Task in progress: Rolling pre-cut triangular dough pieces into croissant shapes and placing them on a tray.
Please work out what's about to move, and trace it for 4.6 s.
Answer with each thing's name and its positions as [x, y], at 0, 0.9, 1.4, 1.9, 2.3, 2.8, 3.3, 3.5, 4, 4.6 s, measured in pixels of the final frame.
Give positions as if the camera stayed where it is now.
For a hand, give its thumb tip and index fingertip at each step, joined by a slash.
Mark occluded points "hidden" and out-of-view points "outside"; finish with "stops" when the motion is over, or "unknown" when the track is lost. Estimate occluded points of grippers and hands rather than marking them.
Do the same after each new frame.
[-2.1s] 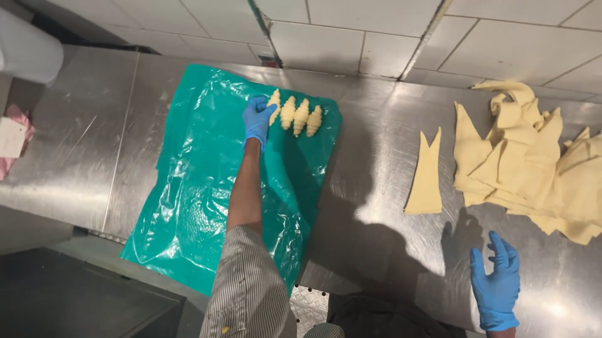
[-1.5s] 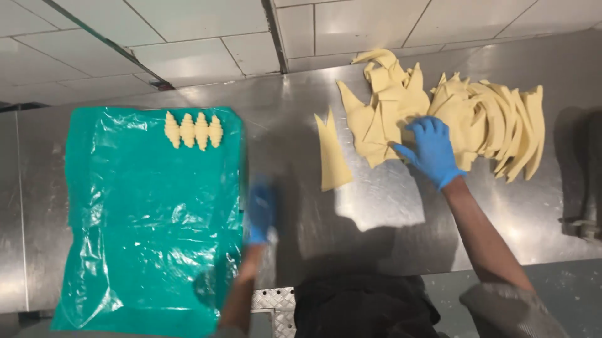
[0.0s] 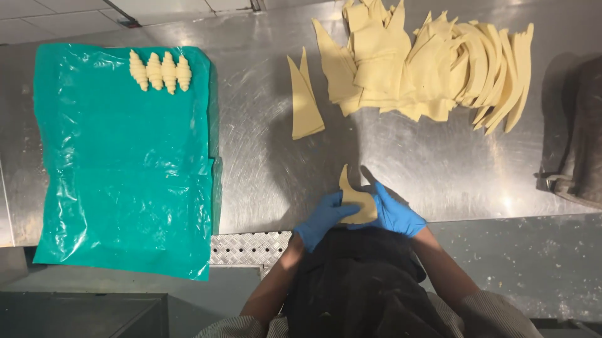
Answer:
croissant dough triangle: [357, 202] [331, 186] [332, 177] [331, 167] [329, 167] [327, 177] stops
left hand: [355, 207]/[360, 200] [348, 239]/[339, 208] [347, 236]/[340, 205] [347, 235]/[341, 204] [351, 235]/[340, 203] [317, 224]/[307, 205] [325, 242]/[313, 214] [327, 245]/[320, 216] [329, 242]/[324, 216] [331, 242]/[326, 210]
right hand: [378, 185]/[361, 178] [328, 172]/[322, 168] [328, 137]/[321, 137] [319, 93]/[313, 95] [315, 80]/[310, 85] [346, 214]/[348, 200] [346, 237]/[350, 214] [345, 241]/[346, 219] [342, 240]/[343, 217] [332, 234]/[336, 206]

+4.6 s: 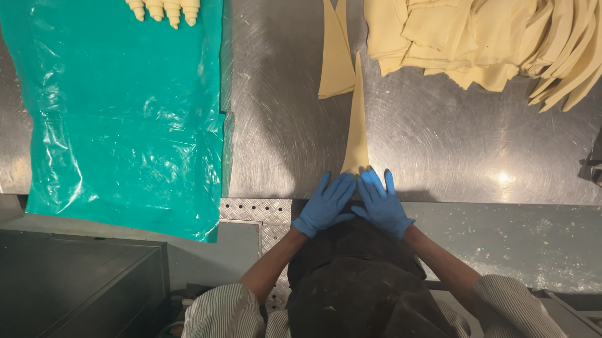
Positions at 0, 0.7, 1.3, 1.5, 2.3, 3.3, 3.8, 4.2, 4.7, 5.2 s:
croissant dough triangle: [357, 146] [356, 147] [356, 145] [356, 147] [356, 147] [359, 142] [360, 132] [367, 116] [369, 150] [374, 149]
left hand: [351, 216]/[350, 183] [350, 214]/[350, 185] [350, 214]/[350, 184] [351, 211]/[350, 178] [355, 197]/[351, 163] [354, 162]/[354, 142] [359, 149]/[362, 124] [363, 129]/[359, 97] [358, 151]/[371, 138] [369, 156]/[377, 138]
right hand: [354, 209]/[362, 179] [352, 213]/[354, 184] [353, 212]/[355, 184] [353, 208]/[355, 179] [359, 189]/[357, 168] [364, 162]/[365, 149] [365, 148]/[367, 132] [366, 130]/[381, 90] [381, 153]/[373, 111] [387, 161]/[381, 115]

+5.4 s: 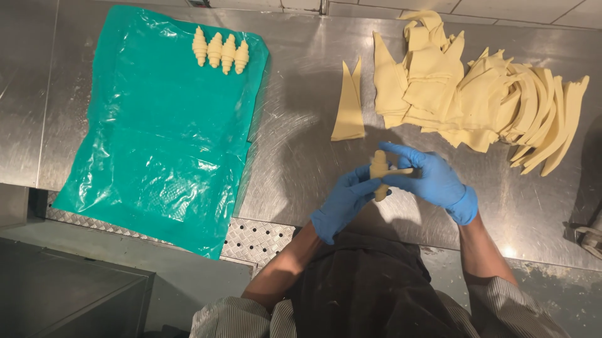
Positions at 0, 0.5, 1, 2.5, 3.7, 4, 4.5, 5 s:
croissant dough triangle: [380, 173] [380, 172] [380, 173] [368, 166] [193, 40] [192, 39] [195, 37] [191, 40]
left hand: [374, 178]/[381, 167] [372, 175]/[381, 164] [377, 176]/[387, 164] [357, 171]/[375, 158] [198, 45]/[188, 38] [198, 45]/[189, 37] [198, 43]/[189, 35] [335, 142]/[328, 124]
right hand: [387, 182]/[384, 146] [395, 174]/[390, 138] [394, 174]/[391, 139] [382, 159]/[380, 126] [370, 145]/[376, 130] [371, 144]/[377, 130] [379, 154]/[385, 145] [359, 132]/[368, 121]

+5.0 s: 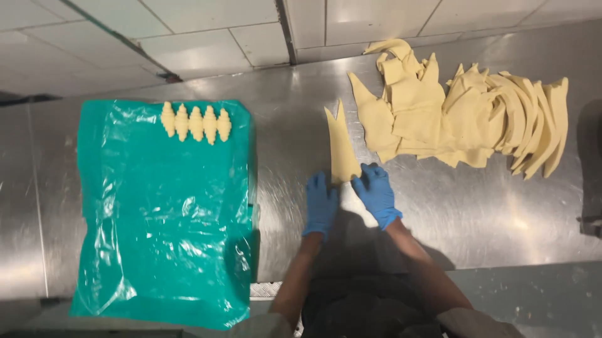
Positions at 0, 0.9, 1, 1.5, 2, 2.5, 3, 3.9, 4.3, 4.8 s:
croissant dough triangle: [342, 156] [342, 153] [342, 153] [362, 124] [393, 211] [386, 237] [379, 239] [361, 235] [360, 236] [359, 228]
left hand: [333, 189]/[322, 173] [337, 182]/[327, 169] [339, 180]/[329, 167] [334, 184]/[329, 175] [386, 223]/[389, 213] [383, 257]/[386, 246] [370, 265]/[374, 263] [346, 267]/[341, 270] [378, 290]/[370, 259] [374, 286]/[370, 258]
right hand: [355, 180]/[362, 167] [348, 184]/[345, 171] [348, 182]/[345, 171] [378, 107]/[374, 114] [422, 226]/[413, 219] [395, 233]/[385, 233] [380, 234]/[375, 234] [358, 222]/[356, 219] [358, 222]/[355, 219] [353, 185]/[348, 185]

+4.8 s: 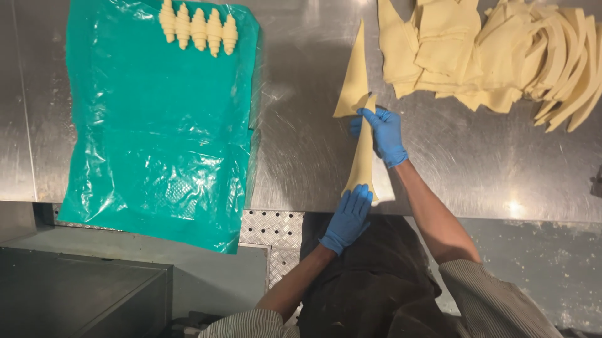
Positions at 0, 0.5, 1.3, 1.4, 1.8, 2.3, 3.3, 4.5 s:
croissant dough triangle: [363, 161] [362, 149] [361, 160] [361, 160] [361, 160] [360, 165] [360, 167] [359, 160]
left hand: [369, 223]/[370, 193] [370, 220]/[370, 191] [365, 211]/[337, 178] [366, 212]/[338, 179] [358, 217]/[348, 189] [336, 201]/[348, 192] [351, 219]/[350, 195] [360, 218]/[355, 182]
right hand: [364, 111]/[359, 112] [364, 68]/[358, 73] [387, 166]/[392, 143] [384, 192]/[388, 167] [380, 210]/[385, 188] [377, 203]/[375, 194] [371, 218]/[369, 200] [355, 210]/[360, 181]

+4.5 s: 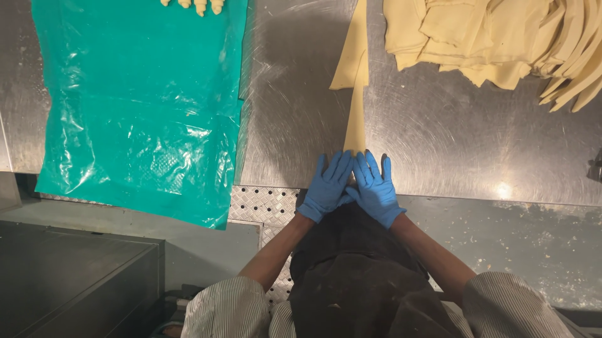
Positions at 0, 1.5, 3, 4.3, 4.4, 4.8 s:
croissant dough triangle: [356, 136] [358, 143] [357, 125] [396, 149] [395, 152] [404, 163]
left hand: [354, 197]/[350, 160] [347, 159]/[351, 146] [353, 142]/[354, 122] [388, 155]/[394, 137] [391, 160]/[398, 141] [396, 170]/[402, 150]
right hand: [349, 189]/[356, 159] [367, 164]/[364, 149] [360, 142]/[362, 123] [411, 160]/[406, 109] [411, 164]/[406, 114] [426, 169]/[425, 121]

